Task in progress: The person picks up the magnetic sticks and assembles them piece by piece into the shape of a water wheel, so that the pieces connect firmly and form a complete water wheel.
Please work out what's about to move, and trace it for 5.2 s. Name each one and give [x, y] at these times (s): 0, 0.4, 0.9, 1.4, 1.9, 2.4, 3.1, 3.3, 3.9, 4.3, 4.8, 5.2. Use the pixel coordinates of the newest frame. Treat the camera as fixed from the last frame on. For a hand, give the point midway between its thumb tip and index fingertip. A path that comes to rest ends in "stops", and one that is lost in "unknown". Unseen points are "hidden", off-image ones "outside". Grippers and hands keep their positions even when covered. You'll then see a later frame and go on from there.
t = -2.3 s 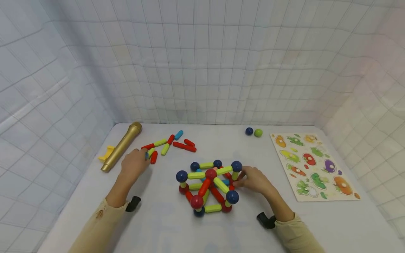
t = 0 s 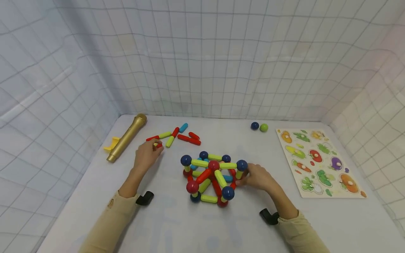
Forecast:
red magnetic stick: [159, 146] [161, 145] [169, 159] [184, 177] [189, 176] [188, 172] stops
lime green magnetic stick: [155, 145] [155, 145] [155, 145] [155, 145] [155, 145] [156, 142] [169, 151] [192, 177] [210, 193] [208, 189] [205, 190] [204, 189]
left hand: [160, 147] [156, 147] [162, 153] [176, 168] [182, 158] [154, 142] [163, 151] [184, 177] [202, 195] [204, 188] [193, 173] [167, 139]

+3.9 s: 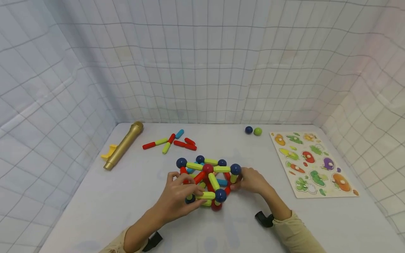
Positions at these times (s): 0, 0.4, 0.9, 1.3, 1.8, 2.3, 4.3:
lime green magnetic stick: [166, 148] [166, 148] [166, 148] [172, 144] [180, 141] [186, 137] [226, 185]
left hand: [198, 197] [200, 190] [189, 175] [164, 145] [164, 145] [185, 139] [167, 145]
right hand: [227, 184] [227, 184] [226, 185] [226, 185] [226, 185] [226, 185] [229, 169]

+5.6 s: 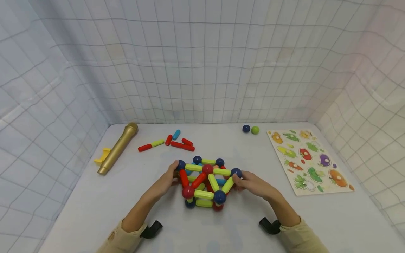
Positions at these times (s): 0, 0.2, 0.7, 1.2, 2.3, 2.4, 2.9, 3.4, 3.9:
magnetic stick-and-ball wheel structure: [208, 183] [207, 183] [208, 183] [207, 182] [209, 164] [209, 165] [210, 173] [211, 182] [211, 187]
blue magnetic stick: [189, 171] [189, 171] [188, 171] [189, 172] [189, 149] [189, 149] [188, 152] [188, 161] [187, 166]
red magnetic stick: [184, 178] [184, 178] [184, 178] [184, 178] [188, 174] [188, 176] [187, 190] [188, 206] [189, 214]
lime green magnetic stick: [204, 194] [204, 193] [205, 193] [204, 192] [210, 188] [210, 190] [210, 201] [211, 212] [211, 218]
lime green magnetic stick: [228, 185] [228, 184] [229, 183] [228, 182] [232, 174] [232, 176] [233, 189] [234, 204] [234, 211]
left hand: [175, 163] [174, 163] [175, 170] [176, 171] [180, 154] [180, 154] [180, 157] [178, 165] [182, 169]
right hand: [224, 178] [223, 176] [227, 174] [223, 176] [222, 153] [223, 153] [225, 156] [228, 163] [228, 169]

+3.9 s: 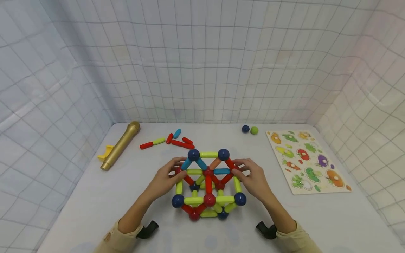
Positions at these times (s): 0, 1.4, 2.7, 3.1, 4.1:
magnetic stick-and-ball wheel structure: [209, 184] [209, 188] [213, 167] stops
blue magnetic stick: [186, 164] [186, 168] [193, 148] stops
red magnetic stick: [187, 209] [187, 211] [192, 186] stops
lime green magnetic stick: [209, 214] [208, 215] [212, 191] stops
lime green magnetic stick: [231, 207] [231, 211] [232, 186] stops
red magnetic stick: [189, 146] [189, 146] hidden [186, 145] [171, 136]
left hand: [181, 165] [187, 170] [185, 147] [177, 145] [167, 138]
right hand: [226, 166] [222, 170] [226, 152] stops

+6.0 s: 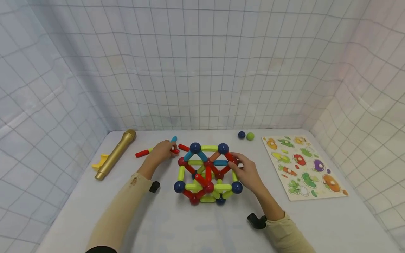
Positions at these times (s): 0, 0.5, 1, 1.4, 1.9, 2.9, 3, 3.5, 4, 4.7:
red magnetic stick: [175, 151] [184, 158] [217, 179] [218, 180] [217, 180] [216, 180] stops
green magnetic ball: [250, 136] [250, 136] [250, 136] [250, 136] [250, 136] [250, 140] [248, 140] [224, 170] [221, 172] [221, 174]
left hand: [169, 153] [181, 160] [213, 180] [213, 181] [212, 182] [210, 182] [210, 182] [210, 182] [206, 181] [196, 181]
right hand: [222, 158] [222, 158] [222, 158] [222, 158] [224, 153] [241, 140] [239, 140] [217, 171] [213, 176] [222, 159]

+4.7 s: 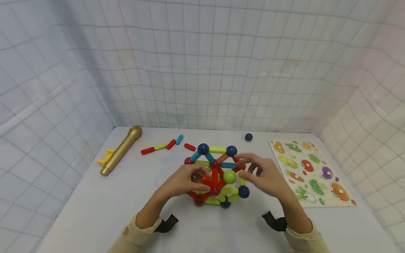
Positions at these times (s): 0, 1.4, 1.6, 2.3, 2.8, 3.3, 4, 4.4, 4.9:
red magnetic stick: [147, 150] [147, 150] [147, 150] [147, 150] [152, 149] [164, 160] [191, 182] stops
dark blue magnetic ball: [249, 137] [229, 145] [209, 165] [200, 178] stops
left hand: [204, 183] [202, 184] [204, 183] [200, 179] [149, 149] [147, 150] [187, 182] [192, 181] [195, 179]
right hand: [231, 162] [222, 146] [202, 168] [191, 179] [194, 180] [194, 180] [195, 179] [194, 179] [222, 177]

